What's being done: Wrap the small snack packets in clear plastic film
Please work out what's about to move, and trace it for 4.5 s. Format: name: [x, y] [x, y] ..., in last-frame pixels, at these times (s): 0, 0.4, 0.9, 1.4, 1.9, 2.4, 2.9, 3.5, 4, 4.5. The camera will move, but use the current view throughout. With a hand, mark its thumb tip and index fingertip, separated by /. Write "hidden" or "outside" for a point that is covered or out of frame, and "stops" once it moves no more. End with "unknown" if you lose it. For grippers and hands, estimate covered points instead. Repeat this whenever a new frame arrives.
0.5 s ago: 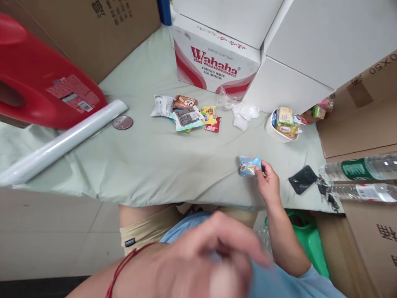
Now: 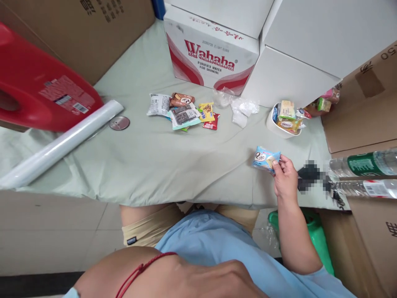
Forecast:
blue snack packet in clear film: [266, 158] [272, 140] stops
piece of clear plastic film: [223, 98] [223, 98] [223, 98] [222, 111] [203, 172] [195, 190] [191, 187] [210, 190] [208, 187] [201, 181]
left hand: outside [180, 177]/[188, 187] [167, 175]/[175, 173] [168, 171]/[173, 172] [196, 169]/[206, 176] [193, 175]/[194, 185] [181, 172]/[182, 170] [205, 173]/[202, 170] [185, 170]/[183, 166] [163, 169]/[164, 165]
right hand: [274, 161]/[277, 156] [279, 138]/[282, 140] [241, 116]/[238, 116] [228, 117]/[228, 117] [223, 173]/[225, 177] [208, 178]/[210, 177] [219, 174]/[221, 177] [238, 176]/[238, 178] [252, 168]/[251, 169] [248, 161]/[248, 160]

